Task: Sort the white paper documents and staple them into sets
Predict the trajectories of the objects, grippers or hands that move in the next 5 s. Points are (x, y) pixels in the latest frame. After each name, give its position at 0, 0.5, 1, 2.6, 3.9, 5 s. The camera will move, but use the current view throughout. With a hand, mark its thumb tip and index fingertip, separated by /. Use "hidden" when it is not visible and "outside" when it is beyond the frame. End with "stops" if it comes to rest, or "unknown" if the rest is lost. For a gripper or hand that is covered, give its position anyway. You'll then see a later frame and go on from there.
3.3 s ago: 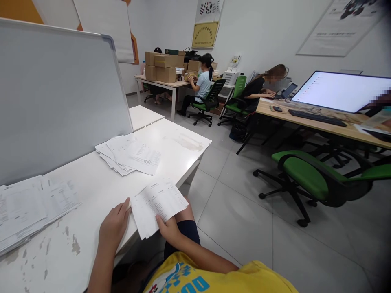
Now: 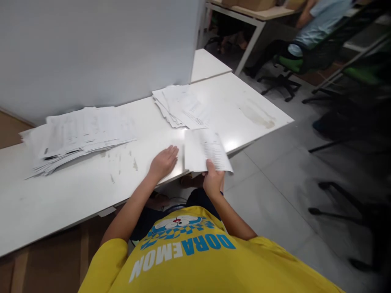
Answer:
white printed paper set with barcode: (206, 151) (141, 139) (80, 128) stops
white paper set with handwriting: (185, 106) (185, 106) (185, 106) (191, 113) (150, 142) (184, 127)
left hand: (175, 158)/(178, 150) (173, 158)/(173, 150) (171, 156)/(172, 148) (183, 116)/(185, 116) (151, 157)/(141, 144) (184, 124)/(178, 120)

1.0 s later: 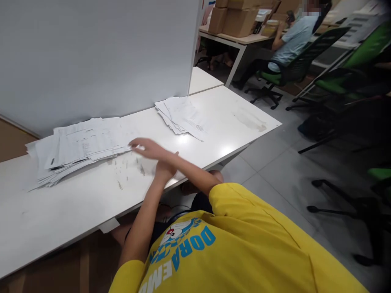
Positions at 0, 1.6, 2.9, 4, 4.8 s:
white paper set with handwriting: (183, 116) (192, 120) (157, 148) (188, 133) (192, 136)
left hand: (177, 160)/(177, 153) (187, 123)/(188, 123) (164, 159)/(153, 148) (193, 128)/(186, 126) (193, 143)/(181, 134)
right hand: (151, 129)/(147, 129) (201, 137)/(195, 133) unknown

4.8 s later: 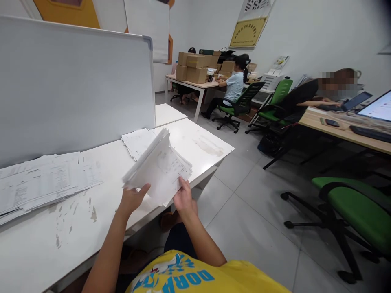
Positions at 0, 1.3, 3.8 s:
white paper set with handwriting: (158, 169) (163, 202) (29, 178)
left hand: (148, 180)/(139, 171) (154, 197)/(147, 188) (135, 203)/(136, 202)
right hand: (179, 175)/(179, 168) (180, 225)/(178, 230) (67, 160)/(69, 164)

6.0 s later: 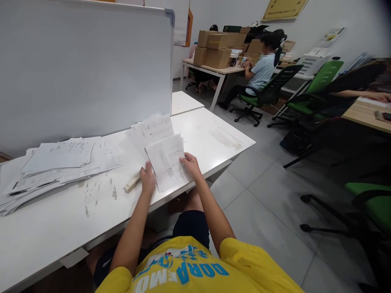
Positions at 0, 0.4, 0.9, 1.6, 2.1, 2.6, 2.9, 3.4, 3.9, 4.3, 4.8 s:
white paper set with oval stamp: (160, 155) (167, 159) (172, 164) (181, 186) (167, 162) (168, 165) (169, 173) (186, 179) (189, 182) (165, 182) (60, 167)
right hand: (181, 159)/(179, 157) (188, 159)/(187, 159) (187, 159)/(189, 163) (187, 171)/(186, 163) (186, 169)/(185, 166) (181, 177)/(182, 169) (191, 182)/(191, 175) (194, 185)/(193, 178) (197, 188)/(198, 179) (179, 194)/(180, 183) (166, 187)/(165, 177)

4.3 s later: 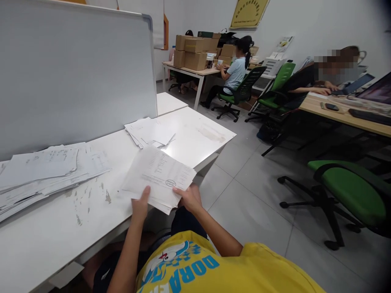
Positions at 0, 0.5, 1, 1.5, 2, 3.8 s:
white paper set with oval stamp: (159, 178) (43, 179) (43, 172) (50, 171) stops
white paper set with blank back: hidden (152, 134) (152, 134) (152, 134) (149, 135) (153, 145)
left hand: (148, 187)/(140, 181) (46, 190)/(35, 190) (54, 181)/outside (131, 191)/(131, 179) (125, 189)/(130, 181) unknown
right hand: (173, 189)/(173, 179) (160, 185)/(158, 175) (157, 182)/(153, 174) (151, 149)/(153, 140) (144, 148)/(152, 139) (156, 155)/(155, 143)

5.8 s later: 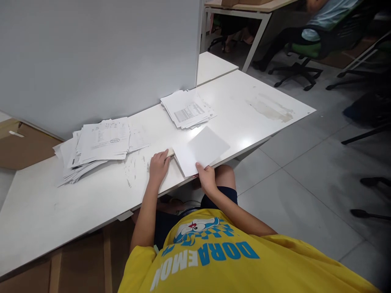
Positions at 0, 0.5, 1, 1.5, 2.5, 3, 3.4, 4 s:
white paper set with blank back: (200, 151) (199, 151) (185, 158) (197, 153) (197, 141) (122, 140) (98, 142) (98, 142)
right hand: (197, 162)/(195, 168) (198, 163)/(197, 176) (196, 164)/(193, 173) (193, 164)/(191, 176) (201, 152)/(205, 164) (135, 136)/(135, 137) (95, 144)/(101, 152) (185, 126)/(184, 122)

